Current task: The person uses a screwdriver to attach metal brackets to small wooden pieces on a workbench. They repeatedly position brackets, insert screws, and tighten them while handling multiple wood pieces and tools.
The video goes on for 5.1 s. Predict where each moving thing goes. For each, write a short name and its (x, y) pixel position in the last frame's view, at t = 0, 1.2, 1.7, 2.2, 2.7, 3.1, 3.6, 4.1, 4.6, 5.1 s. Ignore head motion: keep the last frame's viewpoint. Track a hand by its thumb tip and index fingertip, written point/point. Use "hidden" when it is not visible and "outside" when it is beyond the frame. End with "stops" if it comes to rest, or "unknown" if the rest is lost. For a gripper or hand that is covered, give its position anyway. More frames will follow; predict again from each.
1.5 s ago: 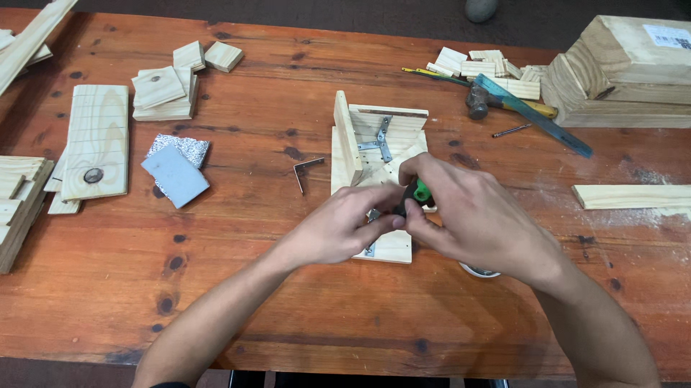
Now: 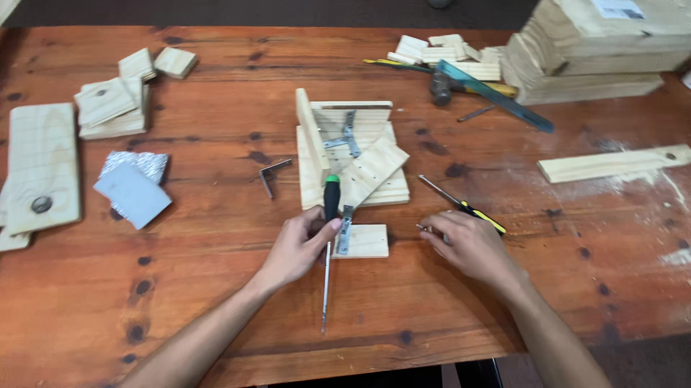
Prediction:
green and black screwdriver: (329, 232) (375, 251) (373, 252) (370, 254) (377, 220) (371, 221) (379, 216) stops
small drilled wooden plank: (360, 240) (360, 240) (360, 240) (360, 240) (360, 240) (340, 243) (356, 247) (368, 185) (352, 186) (467, 176)
longer drilled wooden plank: (367, 175) (367, 175) (367, 175) (367, 175) (367, 175) (367, 175) (367, 175) (367, 175) (348, 199) (461, 188)
metal L-bracket: (345, 230) (341, 230) (277, 206) (266, 166) (254, 168) stops
left hand: (337, 222)/(330, 235) (345, 225)/(341, 213) (269, 186)/(275, 170) (268, 176)/(268, 168) (276, 188)/(277, 181) (323, 273)/(329, 220) (344, 270)/(340, 233) (326, 233)/(325, 200) (322, 224)/(322, 205) (392, 243)/(392, 226)
right hand: (427, 236)/(424, 229) (400, 245)/(397, 234) (396, 249)/(392, 237) (388, 258)/(385, 241) (396, 227)/(390, 212) (392, 227)/(384, 211) (373, 268)/(367, 223) (389, 196)/(374, 164) (375, 202)/(353, 165) (464, 208)/(483, 173)

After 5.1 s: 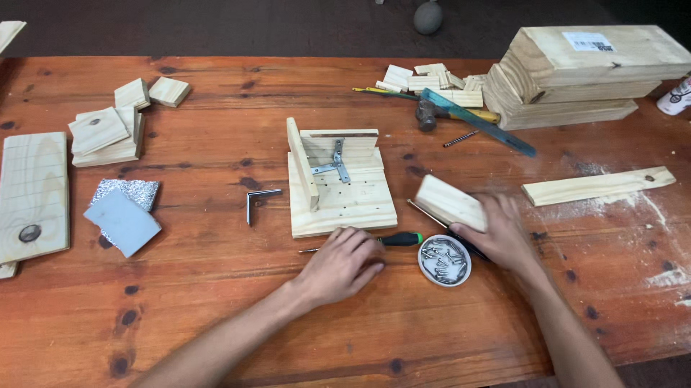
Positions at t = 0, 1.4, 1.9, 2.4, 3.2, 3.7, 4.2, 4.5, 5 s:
green and black screwdriver: (383, 240) (383, 240) (383, 240) (383, 240) (377, 225) (367, 219) (350, 211) stops
small drilled wooden plank: (451, 200) (448, 218) stops
longer drilled wooden plank: (445, 213) (456, 247) stops
wide wooden side plank: (301, 164) (296, 166) (283, 199) (344, 282) (345, 272) (335, 265) stops
metal L-bracket: (321, 169) (311, 171) (289, 184) (325, 269) (317, 271) stops
left hand: (380, 268)/(380, 250) (304, 221)/(300, 205) (279, 210)/(271, 193) (326, 316)/(329, 261) (332, 306)/(327, 252) (365, 246)/(369, 225) (356, 228)/(357, 233) stops
right hand: (451, 230)/(468, 195) (308, 212)/(315, 172) (318, 229)/(305, 199) (392, 281)/(352, 264) (420, 222)/(414, 202) (359, 210)/(374, 196) (349, 200)/(359, 191) stops

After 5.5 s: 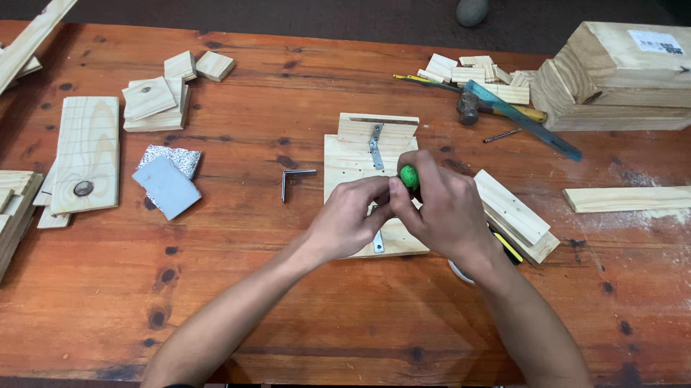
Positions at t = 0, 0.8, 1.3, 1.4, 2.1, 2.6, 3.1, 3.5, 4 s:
green and black screwdriver: (405, 184) (403, 176) (413, 163) (412, 166) (413, 171) (404, 166) (405, 176) (407, 173) (419, 175)
left hand: (396, 201)/(390, 210) (388, 202)/(383, 194) (385, 191)/(391, 192) (389, 196)/(386, 192) (401, 204)/(390, 195) (393, 194)/(399, 185) (387, 195)/(395, 178) (399, 204)/(383, 182) (402, 210)/(388, 185)
right hand: (396, 179)/(401, 171) (384, 167)/(414, 178) (394, 182)/(396, 151) (395, 184)/(394, 152) (404, 187)/(396, 144) (402, 181)/(391, 163) (417, 185)/(396, 176) (383, 183)/(396, 164) (382, 184)/(395, 169)

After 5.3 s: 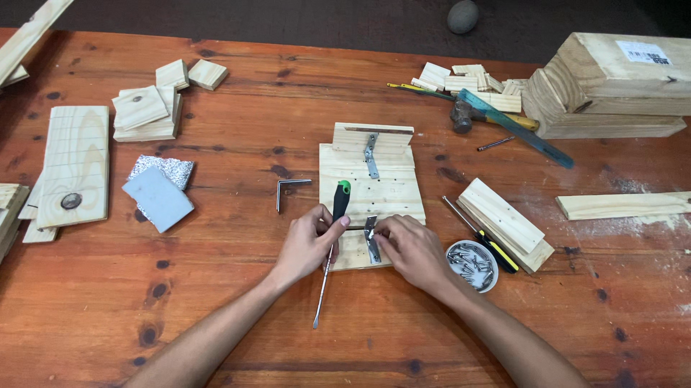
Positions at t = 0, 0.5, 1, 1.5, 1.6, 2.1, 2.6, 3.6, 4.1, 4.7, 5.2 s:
green and black screwdriver: (333, 235) (340, 242) (373, 239) (402, 200) (401, 199) (400, 202) (394, 209) (398, 221) (396, 221) (395, 227) (401, 228)
small metal screw: (371, 234) (452, 259) hidden hidden hidden hidden hidden hidden hidden hidden hidden
left hand: (345, 221)/(333, 233) (346, 224)/(352, 242) (373, 237)/(380, 248) (391, 226)/(390, 226) (391, 225)/(388, 225) (396, 228)/(387, 228) (391, 230)/(376, 218) (395, 236)/(378, 225) (398, 238)/(404, 217) (383, 239)/(397, 208) (396, 245)/(389, 227)
right hand: (378, 240)/(377, 236) (458, 265)/(455, 255) (408, 247)/(415, 210) (388, 196)/(402, 183) (389, 195)/(400, 183) (387, 203)/(396, 186) (382, 202)/(399, 196) (384, 224)/(394, 187) (397, 232)/(387, 207) (382, 240)/(390, 205) (381, 230)/(403, 204)

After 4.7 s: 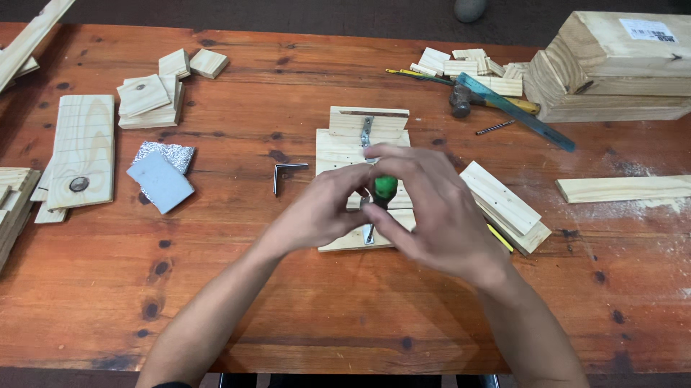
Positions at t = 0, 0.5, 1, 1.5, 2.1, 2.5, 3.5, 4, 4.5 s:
green and black screwdriver: (381, 196) (387, 196) (389, 197) (383, 183) (325, 224) (327, 225) (369, 268) (379, 246) (368, 237)
metal L-bracket: (368, 230) (368, 230) (368, 230) (368, 230) (368, 230) (368, 230) (368, 230) (353, 208) (303, 187)
left hand: (373, 212)/(386, 181) (385, 217)/(377, 199) (380, 215)/(374, 200) (385, 205)/(365, 206) (341, 205)/(328, 217) (341, 207)/(330, 221) (388, 265)/(363, 264) (355, 204)/(356, 200) (301, 193)/(305, 187)
right hand: (366, 205)/(372, 170) (365, 196)/(386, 169) (362, 197)/(384, 159) (375, 199)/(392, 145) (364, 241)/(370, 234) (388, 238)/(385, 232) (382, 253)/(373, 232) (401, 244)/(392, 216) (382, 245)/(376, 216)

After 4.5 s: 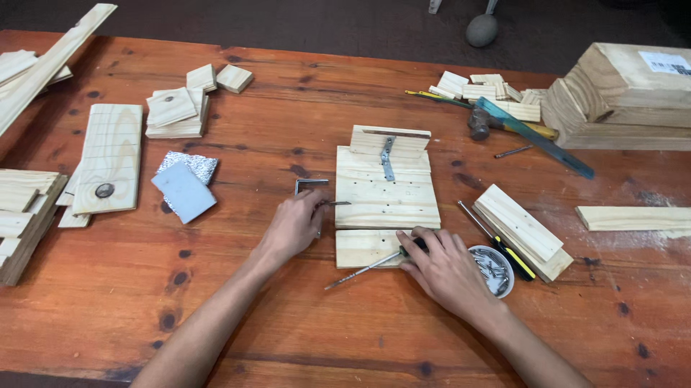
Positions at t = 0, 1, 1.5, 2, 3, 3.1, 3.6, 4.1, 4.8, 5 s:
green and black screwdriver: (389, 258) (397, 258) (397, 258) (397, 258) (397, 258) (397, 258) (397, 258) (397, 258) (396, 254) (426, 244)
dark-edged plank with metal bracket: (390, 142) (390, 142) (390, 142) (390, 142) (396, 150) (395, 158) (383, 214) (378, 215) (385, 228) (386, 228)
metal L-bracket: (329, 205) (306, 184) stops
left hand: (323, 210)/(327, 204) (304, 189)/(299, 178) (301, 186)/(300, 178) (364, 199)/(365, 190) (361, 158)/(352, 133) (360, 162)/(353, 139) (356, 200)/(359, 179) (354, 215)/(367, 191) (384, 208)/(378, 213) (388, 200)/(392, 193)
right hand: (404, 267)/(399, 237) (326, 186)/(330, 182) (354, 202)/(354, 196) (419, 206)/(416, 199) (418, 161)/(432, 138) (423, 174)/(436, 151) (420, 238)/(418, 213) (389, 251)/(389, 252) (436, 246)/(427, 227) (468, 229)/(453, 204)

